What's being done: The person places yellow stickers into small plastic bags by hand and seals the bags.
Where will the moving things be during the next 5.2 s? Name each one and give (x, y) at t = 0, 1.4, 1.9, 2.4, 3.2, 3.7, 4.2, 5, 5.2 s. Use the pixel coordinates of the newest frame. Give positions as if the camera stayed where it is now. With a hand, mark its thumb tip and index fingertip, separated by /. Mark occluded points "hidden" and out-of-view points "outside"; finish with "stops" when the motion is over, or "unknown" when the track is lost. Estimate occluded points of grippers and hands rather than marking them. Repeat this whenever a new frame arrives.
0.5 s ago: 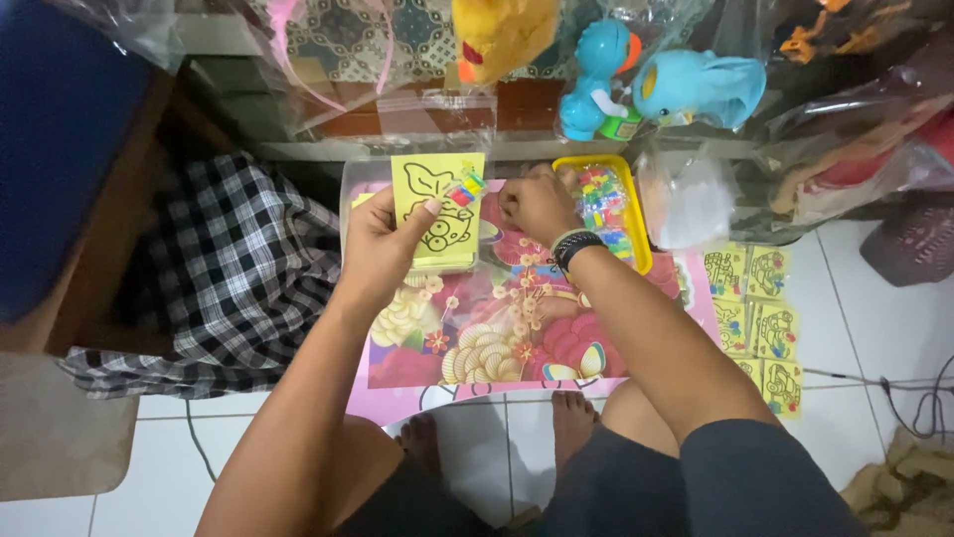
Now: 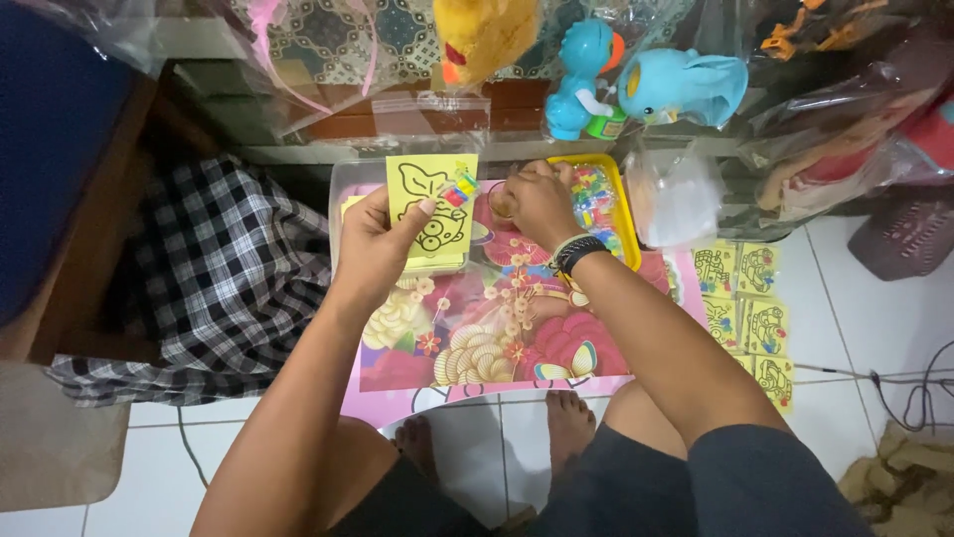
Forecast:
clear plastic bag with yellow fish sticker and colorful packet: (432, 206) (437, 214) (436, 218) (437, 217) (460, 228) (494, 245) (496, 247) (504, 256) (497, 247)
thin wooden stick: hidden hidden hidden hidden (560, 171) (540, 208) hidden hidden hidden
left hand: (432, 206)/(429, 208) (434, 214)/(431, 214) (435, 218)/(432, 218) (439, 219)/(436, 221) (451, 238)/(454, 234) (490, 253)/(477, 265) (491, 253)/(486, 255) (480, 243)/(474, 199) (464, 225)/(475, 219)
right hand: (504, 197)/(507, 198) (504, 201)/(508, 206) (510, 194)/(508, 188) (510, 193)/(512, 192) (594, 169)/(608, 164) (548, 196)/(551, 197) (521, 218)/(522, 219) (524, 211)/(518, 211) (521, 206)/(516, 214)

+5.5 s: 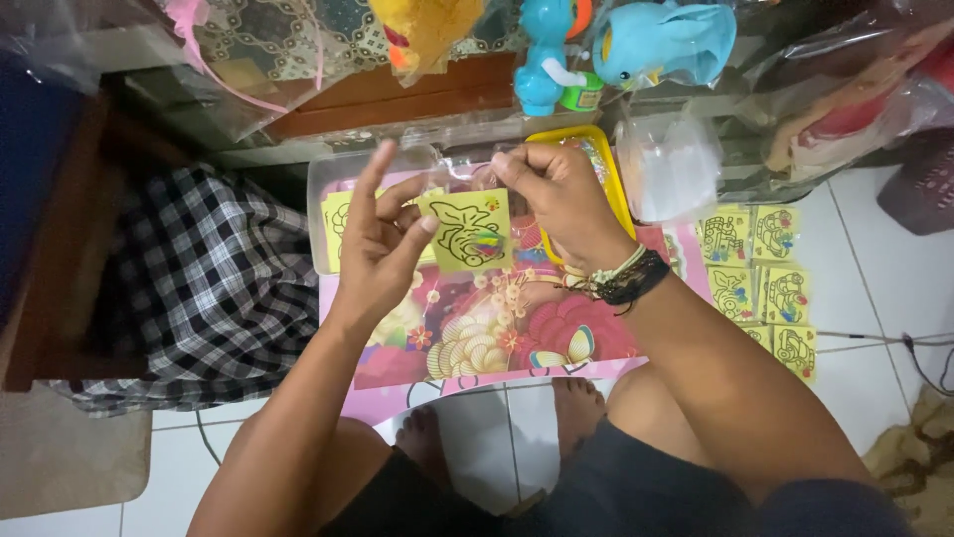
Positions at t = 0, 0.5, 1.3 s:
clear plastic bag with yellow fish sticker and colorful packet: (468, 228) (446, 226) (450, 234)
left hand: (432, 218)/(388, 141) (425, 209)/(424, 179) (435, 220)/(430, 210)
right hand: (497, 158)/(492, 179) (485, 203)/(473, 158) (479, 202)/(480, 198)

